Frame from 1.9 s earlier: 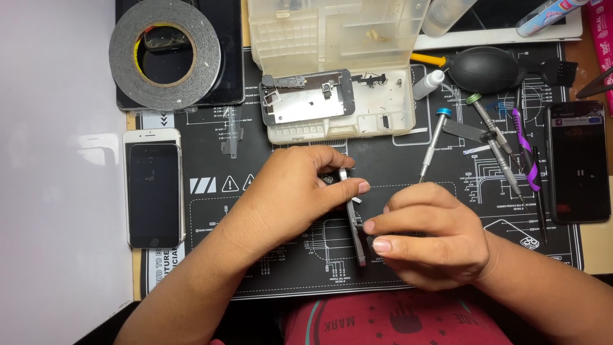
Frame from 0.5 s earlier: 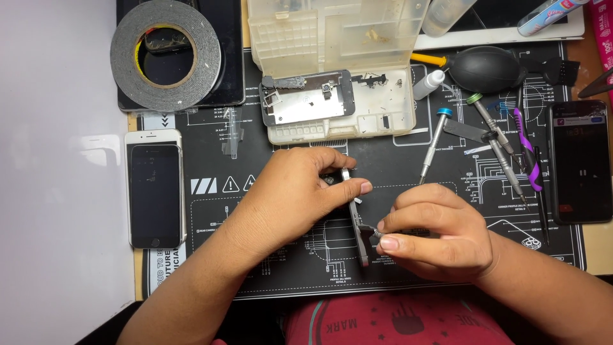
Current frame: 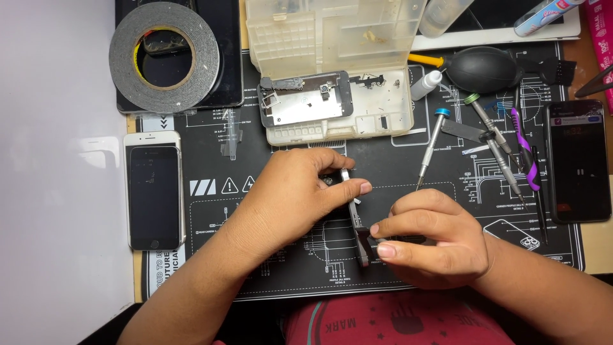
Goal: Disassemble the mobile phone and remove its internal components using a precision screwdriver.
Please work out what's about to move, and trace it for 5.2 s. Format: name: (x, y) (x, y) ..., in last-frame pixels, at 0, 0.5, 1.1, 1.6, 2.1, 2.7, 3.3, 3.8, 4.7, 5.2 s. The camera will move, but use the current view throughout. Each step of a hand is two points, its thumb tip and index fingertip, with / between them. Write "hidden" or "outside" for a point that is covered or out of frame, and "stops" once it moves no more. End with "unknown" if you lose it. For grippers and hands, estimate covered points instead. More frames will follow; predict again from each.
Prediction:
opened phone chassis: (355, 218) (354, 219) (352, 216) (369, 196) (367, 179) (367, 160) (381, 185) (381, 189) (376, 188) (376, 190)
red-capped precision screwdriver: (400, 239) (398, 241) (447, 201) (447, 201) (445, 198) (460, 193) (453, 195) (423, 201) (410, 186) (403, 188)
left hand: (368, 187)/(354, 166) (366, 187)/(356, 170) (339, 183)/(363, 163) (338, 164)/(351, 144) (341, 157)/(337, 107) (361, 194)/(358, 145) (355, 203)/(381, 170) (354, 219)/(384, 170) (350, 216)/(386, 173) (351, 218)/(387, 176)
right hand: (390, 253)/(385, 248) (394, 251)/(390, 247) (465, 198)/(487, 169) (433, 212)/(411, 189) (412, 203)/(407, 190) (445, 194)/(428, 206) (426, 208)/(438, 172) (396, 211)/(462, 184) (385, 201)/(430, 159) (382, 204)/(416, 161)

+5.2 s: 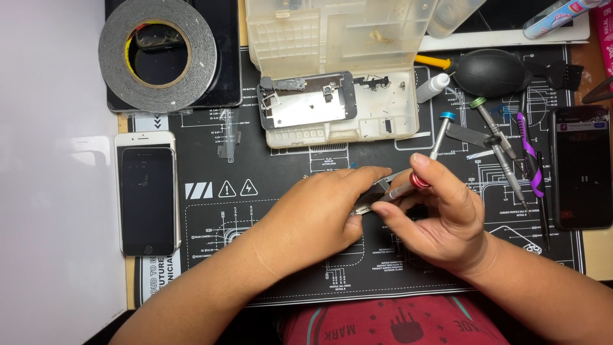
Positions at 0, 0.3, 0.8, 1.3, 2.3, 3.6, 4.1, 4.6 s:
opened phone chassis: (377, 191) (379, 187) (381, 187) (382, 187) (387, 189) (410, 235) (412, 224) (419, 197)
red-capped precision screwdriver: (405, 189) (399, 199) (383, 207) (390, 210) (410, 224) (496, 257) (503, 243) (500, 214)
left hand: (352, 218)/(388, 176) (351, 219)/(362, 190) (352, 219)/(359, 190) (353, 220)/(356, 194) (354, 220)/(363, 187) (325, 199)/(348, 205) (355, 205)/(343, 201) (382, 214)/(351, 194)
right hand: (383, 204)/(420, 162) (388, 204)/(405, 180) (376, 214)/(385, 197) (385, 209)/(393, 189) (400, 228)/(425, 222) (478, 259)/(468, 222) (474, 256)/(467, 206) (473, 216)/(469, 204)

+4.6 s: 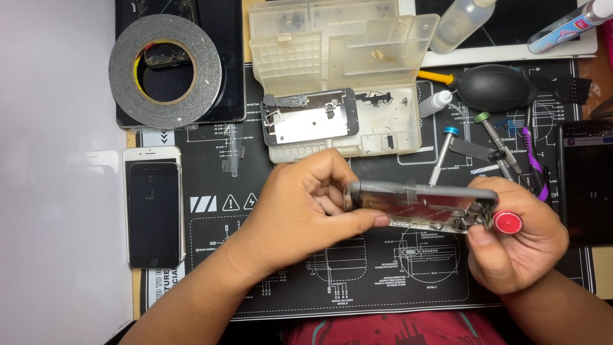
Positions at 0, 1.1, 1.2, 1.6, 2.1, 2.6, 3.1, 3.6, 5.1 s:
opened phone chassis: (421, 206) (398, 206) (397, 205) (395, 205) (388, 198) (382, 195) (379, 204) (387, 209) (368, 238)
red-capped precision screwdriver: (504, 223) (479, 176) (480, 177) (474, 177) (471, 183) (460, 188) (451, 190) (468, 193) (502, 230)
left hand: (384, 223)/(352, 203) (351, 168)/(368, 179) (354, 171)/(370, 177) (358, 184)/(368, 181) (342, 166)/(366, 154) (342, 174)/(361, 143) (352, 183)/(361, 157) (351, 182)/(366, 165) (355, 205)/(363, 183)
right hand: (477, 225)/(473, 213) (462, 182)/(455, 197) (460, 181)/(453, 196) (456, 182)/(448, 201) (456, 191)/(454, 211) (449, 200)/(440, 222) (441, 203)/(434, 220) (454, 207)/(442, 227) (470, 224)/(452, 232)

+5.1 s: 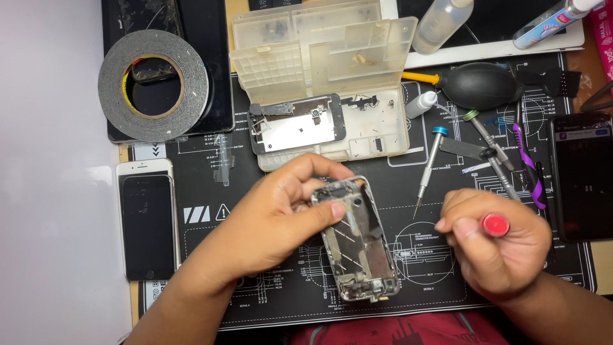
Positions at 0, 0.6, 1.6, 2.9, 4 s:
opened phone chassis: (356, 240) (380, 229) (377, 228) stops
red-capped precision screwdriver: (490, 226) (484, 196) (463, 182) (458, 186) (453, 190)
phone logic board: hidden hidden (300, 211) (351, 217) (352, 217)
left hand: (342, 207)/(350, 184) (352, 212)/(360, 174) (304, 233)/(271, 220) (350, 233)/(349, 204) (359, 228)/(356, 197)
right hand: (458, 221)/(442, 230) (451, 204)/(466, 221) (414, 199)/(454, 202) (409, 203)/(449, 211) (406, 207)/(449, 214)

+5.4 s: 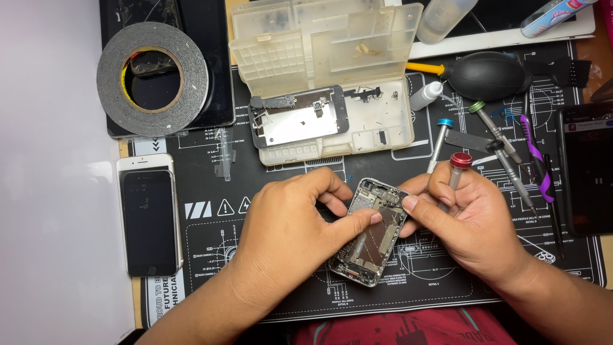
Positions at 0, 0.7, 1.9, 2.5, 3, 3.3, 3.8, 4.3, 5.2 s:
opened phone chassis: (370, 232) (386, 206) (381, 212) (380, 221) (380, 229) (379, 230) (377, 212) (373, 205) (373, 206)
red-capped precision screwdriver: (453, 180) (470, 177) (457, 175) (456, 178) (454, 179) (457, 179) (459, 184) (461, 183) (457, 188)
phone logic board: (360, 213) (374, 196) (376, 195) (373, 203) (371, 212) (369, 217) (369, 196) stops
left hand: (376, 217)/(345, 205) (354, 236)/(371, 188) (330, 201)/(361, 191) (348, 202)/(348, 193) (331, 222)/(368, 204) (353, 247)/(362, 203) (353, 212)/(344, 195) (348, 208)/(334, 197) (350, 209)/(336, 203)
right hand: (408, 201)/(449, 207) (437, 185)/(459, 193) (418, 181)/(451, 195) (415, 187)/(449, 201) (415, 188)/(448, 204) (418, 187)/(452, 206) (432, 187)/(449, 197) (423, 194)/(449, 205) (413, 201)/(449, 219)

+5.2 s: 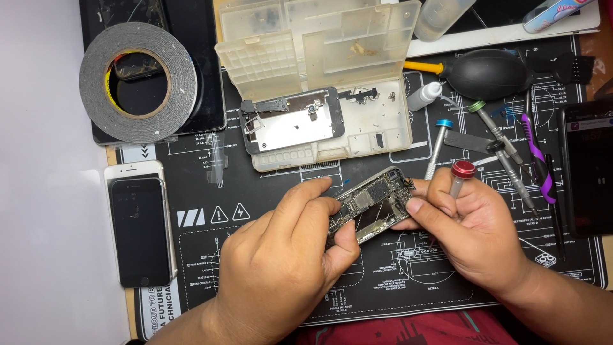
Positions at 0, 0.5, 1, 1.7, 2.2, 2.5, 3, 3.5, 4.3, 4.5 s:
opened phone chassis: (369, 209) (370, 213) (377, 209) (383, 207) (384, 212) (380, 214) (376, 216) (382, 199) stops
red-capped precision screwdriver: (455, 190) (454, 188) (462, 188) (473, 185) (482, 186) (478, 187) (473, 187) (485, 185) (478, 188) (476, 189)
phone logic board: (360, 201) (364, 203) (371, 197) (378, 196) (377, 201) (376, 201) (372, 202) (377, 186) stops
left hand: (345, 216)/(330, 209) (351, 219)/(336, 214) (359, 214)/(345, 208) (368, 213)/(352, 203) (372, 223)/(357, 179) (355, 215)/(356, 174) (356, 209)/(362, 191) (359, 210)/(350, 205) (358, 200)/(350, 191) (358, 203)/(350, 193)
right hand: (411, 203)/(447, 222) (409, 203)/(446, 219) (415, 195)/(455, 211) (424, 190)/(466, 211) (432, 187)/(475, 212) (428, 192)/(470, 213) (423, 194)/(466, 215) (433, 187)/(469, 215) (430, 193)/(463, 219) (427, 193)/(462, 218)

